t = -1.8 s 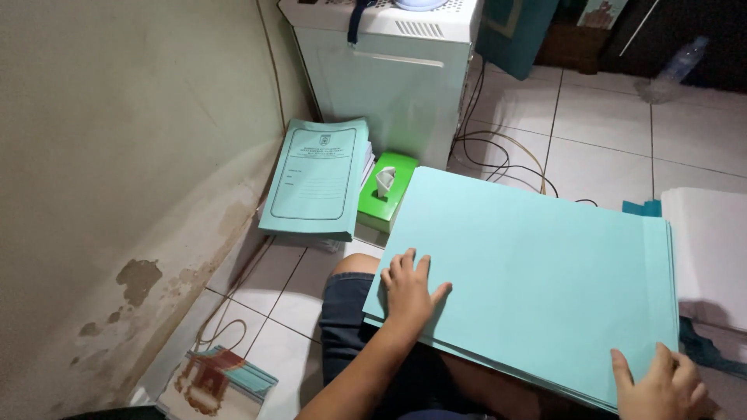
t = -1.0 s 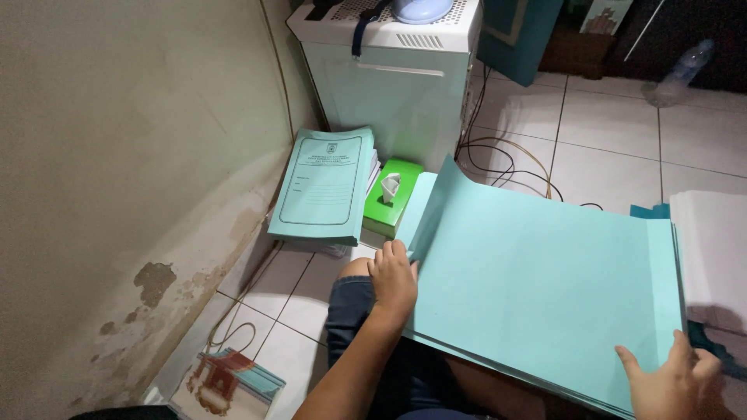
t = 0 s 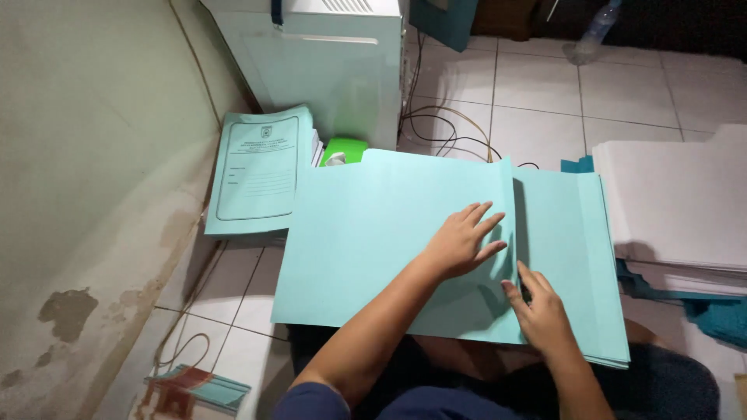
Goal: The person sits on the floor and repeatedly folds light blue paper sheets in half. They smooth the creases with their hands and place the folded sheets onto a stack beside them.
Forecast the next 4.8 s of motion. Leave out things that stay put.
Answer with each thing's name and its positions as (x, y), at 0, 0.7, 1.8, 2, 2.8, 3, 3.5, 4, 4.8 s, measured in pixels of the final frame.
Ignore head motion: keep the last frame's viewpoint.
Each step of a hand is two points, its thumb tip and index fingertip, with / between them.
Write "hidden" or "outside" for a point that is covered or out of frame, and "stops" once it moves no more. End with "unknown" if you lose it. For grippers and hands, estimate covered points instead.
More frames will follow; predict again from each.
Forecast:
light blue folder sheet: (399, 249) (389, 248) (386, 252) (384, 253) (396, 253) (396, 256) (400, 250) (458, 246) (424, 236)
left hand: (502, 246)/(502, 214) (491, 235)/(496, 212) (485, 227)/(486, 203) (484, 226)/(484, 202) (491, 225)/(483, 197) (494, 228)/(484, 196) (494, 225)/(483, 194) (473, 244)/(478, 232) (386, 237)/(369, 223)
right hand: (506, 284)/(518, 261) (494, 312)/(495, 274) (495, 296)/(499, 263) (495, 289)/(498, 257) (496, 263)/(499, 230) (502, 320)/(509, 285) (507, 279)/(511, 266) (590, 268)/(596, 243) (478, 290)/(483, 261)

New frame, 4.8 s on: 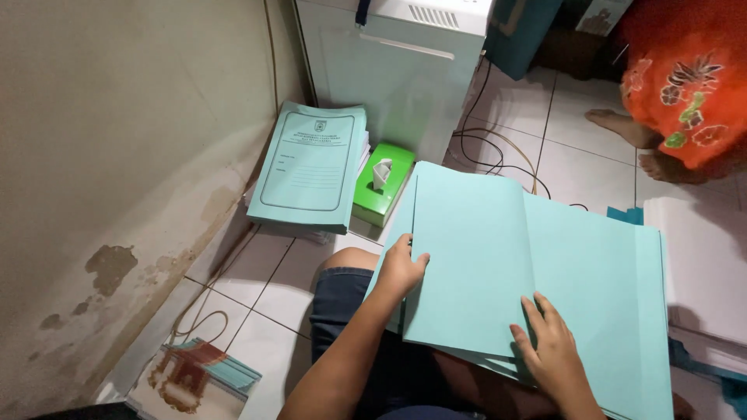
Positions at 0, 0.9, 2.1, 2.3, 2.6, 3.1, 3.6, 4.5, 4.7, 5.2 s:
left hand: (427, 255)/(410, 237) (527, 244)/(524, 214) (494, 207)/(484, 187) (493, 207)/(483, 186) (495, 210)/(483, 185) (488, 208)/(483, 188) (485, 208)/(484, 187) (526, 382)/(533, 340) (529, 368)/(534, 343) (486, 334)/(523, 311)
right hand: (516, 328)/(524, 299) (507, 316)/(523, 281) (505, 239)/(513, 216) (510, 300)/(519, 271) (518, 332)/(526, 296) (502, 218)/(508, 198) (505, 250)/(515, 229) (580, 297)/(567, 282) (578, 296)/(566, 281) (574, 292)/(562, 278)

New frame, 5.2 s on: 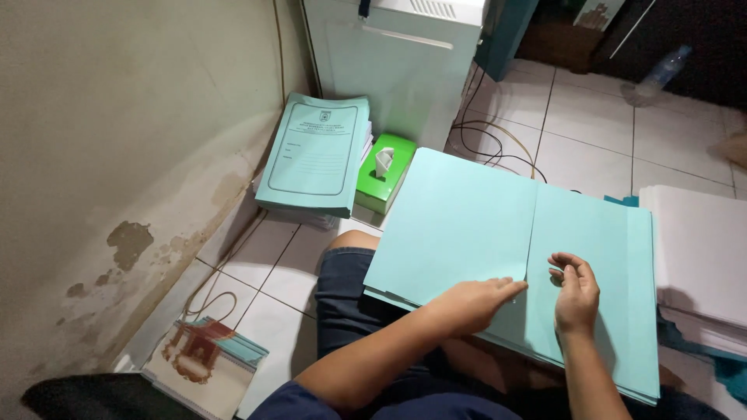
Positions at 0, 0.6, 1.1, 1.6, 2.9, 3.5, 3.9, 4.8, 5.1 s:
light blue folder sheet: (458, 239) (461, 164) (332, 134) (318, 148) stops
left hand: (487, 306)/(523, 284) (349, 221)/(365, 202) (266, 180)/(262, 180) (289, 204)/(267, 186) unknown
right hand: (572, 267)/(561, 254) (453, 259)/(450, 240) (374, 181)/(377, 174) (351, 178)/(363, 157) (520, 281)/(544, 263) (520, 287)/(540, 270) (519, 284)/(534, 270) (522, 280)/(535, 266) (520, 279)/(533, 264)

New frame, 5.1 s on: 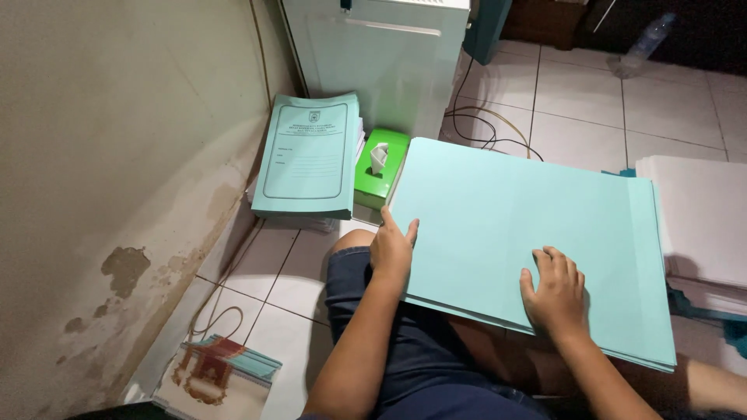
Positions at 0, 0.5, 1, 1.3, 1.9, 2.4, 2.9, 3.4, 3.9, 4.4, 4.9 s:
light blue folder sheet: (528, 247) (528, 247) (528, 247) (528, 247) (528, 247) (528, 247) (528, 247) (528, 247) (528, 247) (520, 241) (518, 232)
left hand: (416, 220)/(384, 211) (409, 212)/(382, 203) (408, 210)/(382, 201) (408, 209)/(381, 201) (409, 209)/(383, 201) (408, 209)/(382, 199) (409, 210)/(382, 199) (409, 209)/(382, 200) (408, 209)/(381, 199) (407, 211)/(381, 198) (396, 202)/(398, 199)
right hand: (524, 273)/(536, 256) (515, 264)/(523, 245) (514, 262)/(523, 244) (514, 262)/(522, 244) (515, 262)/(524, 243) (513, 265)/(523, 242) (510, 266)/(521, 243) (512, 265)/(521, 242) (512, 264)/(521, 242) (512, 263)/(520, 241) (555, 277)/(568, 240)

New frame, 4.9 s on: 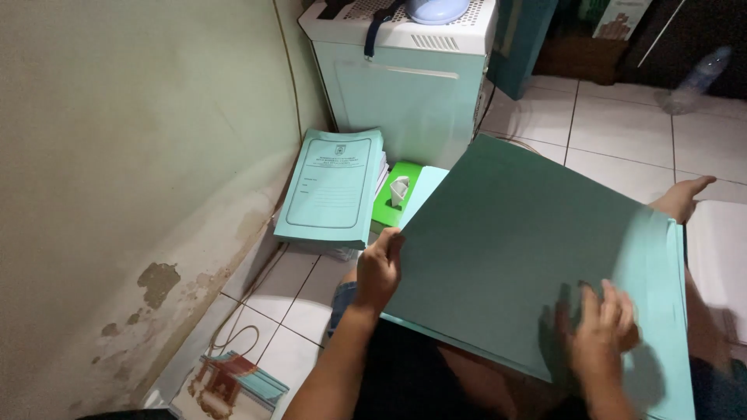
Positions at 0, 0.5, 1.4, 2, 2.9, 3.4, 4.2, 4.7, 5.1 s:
light blue folder sheet: (537, 274) (487, 275) (466, 261) (454, 282) (438, 277) stops
left hand: (400, 239)/(402, 236) (334, 240)/(338, 243) (340, 254)/(337, 252) (464, 269)/(451, 235) (535, 280)/(535, 247) (528, 277)/(528, 245) (519, 267)/(527, 239) (530, 270)/(527, 239) (529, 269)/(524, 238)
right hand: (573, 328)/(586, 289) (589, 309)/(614, 295) (576, 310)/(614, 279) (563, 318)/(578, 290) (531, 336)/(539, 296) (536, 254)/(539, 229) (533, 230)/(538, 206) (530, 354)/(540, 315) (545, 344)/(559, 317)

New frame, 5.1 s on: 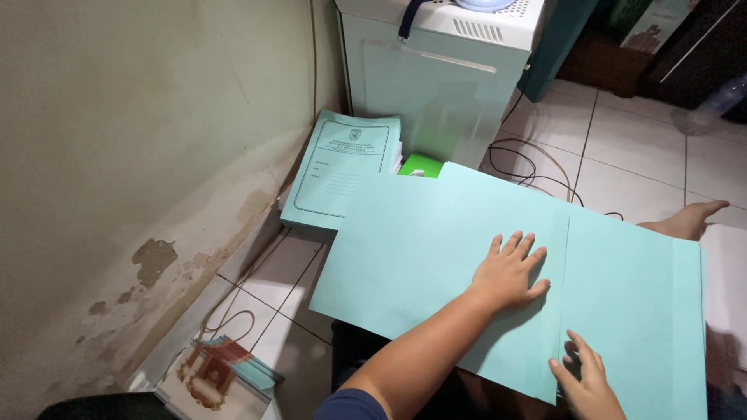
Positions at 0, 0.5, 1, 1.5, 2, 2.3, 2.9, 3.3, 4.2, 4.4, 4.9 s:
light blue folder sheet: (444, 280) (474, 288) (505, 291) (466, 276) (490, 283) (487, 289) (479, 277) (475, 274) (473, 271) (468, 273) (476, 278)
left hand: (547, 283)/(543, 249) (546, 280)/(551, 262) (539, 257)/(559, 271) (405, 254)/(401, 251) (441, 275)/(433, 244) (425, 269)/(415, 240) (417, 271)/(420, 250) (422, 272)/(418, 253) (515, 254)/(517, 231) (504, 246)/(501, 222) (506, 243)/(501, 221)
right hand: (555, 360)/(569, 333) (601, 335)/(605, 312) (574, 327)/(565, 276) (534, 335)/(554, 308) (546, 331)/(561, 305) (527, 333)/(544, 303) (503, 356)/(522, 316) (508, 374)/(525, 321) (521, 275)/(532, 248) (522, 297)/(533, 270) (517, 218)/(527, 199)

